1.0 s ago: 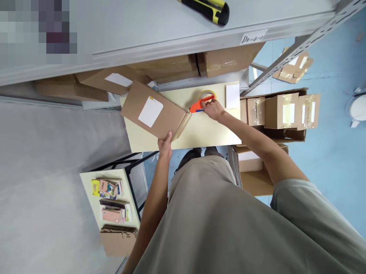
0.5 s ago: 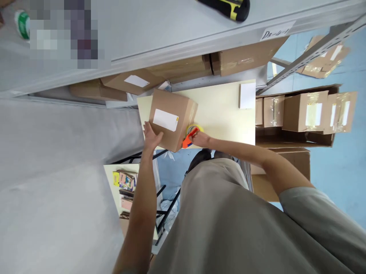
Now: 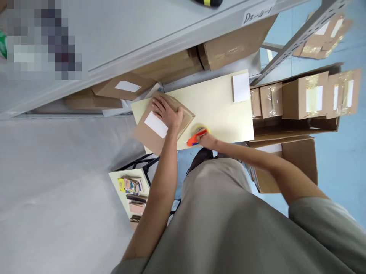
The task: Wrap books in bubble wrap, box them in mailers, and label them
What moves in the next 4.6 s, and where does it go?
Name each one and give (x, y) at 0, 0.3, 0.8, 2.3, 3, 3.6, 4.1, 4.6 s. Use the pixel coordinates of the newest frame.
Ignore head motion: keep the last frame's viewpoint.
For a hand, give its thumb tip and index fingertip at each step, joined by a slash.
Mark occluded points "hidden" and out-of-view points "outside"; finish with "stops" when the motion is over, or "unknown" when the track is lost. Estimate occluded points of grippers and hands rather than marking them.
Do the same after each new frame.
brown cardboard mailer box: (163, 123) (162, 123) (162, 127) (159, 125) (143, 131) (143, 131) (159, 124) (162, 119)
orange and blue tape dispenser: (198, 136) (215, 111) (198, 124) (197, 100) (175, 93) (98, 9) (96, 5) (96, 5)
left hand: (181, 107)/(159, 95) (183, 111)/(164, 97) (189, 127)/(177, 109) (184, 137)/(185, 122) (179, 118)/(171, 106) (140, 105)/(132, 88) (134, 93)/(138, 98) (122, 114)/(140, 118)
right hand: (202, 138)/(199, 137) (217, 118)/(217, 110) (203, 127)/(198, 124) (187, 109)/(189, 110) (176, 108)/(179, 99) (102, 35)/outside (195, 124)/(193, 130) (199, 105)/(194, 106)

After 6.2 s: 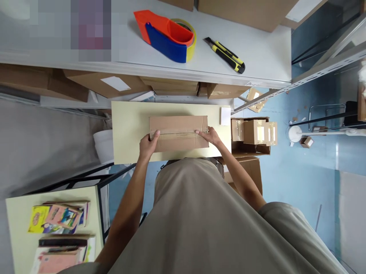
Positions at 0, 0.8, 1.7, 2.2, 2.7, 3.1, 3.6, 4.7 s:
brown cardboard mailer box: (178, 133) (184, 136) (197, 129) stops
white shipping label: (225, 116) (225, 116) (225, 116) (225, 116) (225, 115) (226, 108) (225, 108) (254, 105)
left hand: (159, 131)/(157, 138) (165, 135)/(162, 135) (213, 126)/(217, 119) (222, 130)/(223, 125) (229, 130)/(231, 125) (225, 121)/(224, 114) (224, 119)/(221, 111) (250, 111)/(244, 111)
right hand: (194, 131)/(199, 128) (203, 142)/(205, 145) (224, 131)/(222, 122) (226, 125)/(220, 118) (229, 114)/(225, 116) (232, 98)/(229, 100) (233, 96)/(229, 98) (264, 103)/(261, 106)

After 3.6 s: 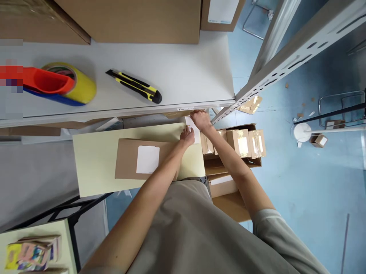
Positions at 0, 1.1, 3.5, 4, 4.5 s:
white shipping label: (192, 126) (210, 128) (53, 204) (78, 206) (84, 200)
left hand: (193, 138)/(191, 128) (205, 135)/(202, 134) unknown
right hand: (193, 115)/(192, 116) (218, 126)/(217, 128) (39, 210)/(68, 203) (71, 211)/(92, 206) (84, 204)/(96, 202)

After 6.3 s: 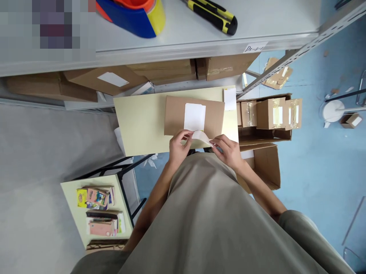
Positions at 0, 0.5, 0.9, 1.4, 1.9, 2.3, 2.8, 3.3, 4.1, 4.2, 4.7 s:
white shipping label: (200, 139) (191, 145) (188, 146) (191, 143) (194, 120) (194, 118) (194, 119) (201, 121) (197, 118) stops
left hand: (194, 135)/(193, 134) (182, 141)/(183, 140) (180, 146)/(183, 145) (182, 145)/(181, 147) (187, 118)/(186, 120) (187, 116)/(185, 121) (186, 117)/(186, 121) (194, 120)/(193, 121) (192, 117)/(190, 118) stops
right hand: (211, 144)/(208, 144) (202, 151)/(200, 150) (198, 153)/(196, 152) (200, 144)/(201, 145) (195, 116)/(204, 123) (198, 116)/(203, 121) (201, 116)/(203, 121) (205, 118)/(210, 123) (204, 115)/(205, 119) stops

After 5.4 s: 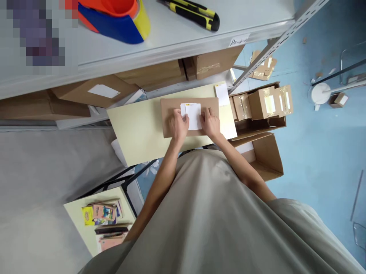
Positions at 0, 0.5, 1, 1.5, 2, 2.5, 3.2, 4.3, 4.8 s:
brown cardboard mailer box: (190, 117) (190, 117) (190, 117) (190, 117) (190, 117) (193, 125) (191, 136) (278, 157) (255, 156)
white shipping label: (193, 116) (191, 117) (191, 116) (192, 115) (195, 116) (197, 123) hidden (283, 144) (255, 146)
left hand: (186, 115)/(184, 110) (193, 128)/(191, 110) (193, 129)/(190, 106) (191, 127)/(192, 109) (192, 130)/(194, 117) (177, 141)/(168, 127) (168, 133)/(166, 130) (269, 161)/(266, 158) (255, 164)/(252, 161)
right hand: (199, 115)/(199, 112) (192, 125)/(193, 107) (190, 125)/(192, 106) (193, 123)/(193, 106) (201, 139)/(196, 128) unknown

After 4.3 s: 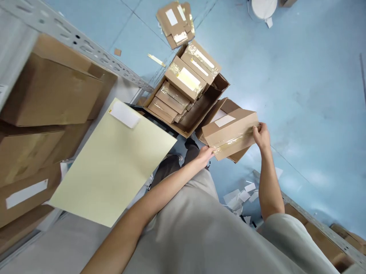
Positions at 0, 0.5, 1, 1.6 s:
brown cardboard mailer box: (231, 134) (223, 135) (214, 134) (172, 235)
white shipping label: (225, 120) (214, 128) hidden hidden
left hand: (218, 149)/(214, 148) (221, 148)/(217, 147) (194, 144)/(192, 144) (102, 263)/(102, 256)
right hand: (252, 126)/(255, 124) (231, 125)/(235, 120) (215, 137)/(218, 132) (105, 243)/(100, 215)

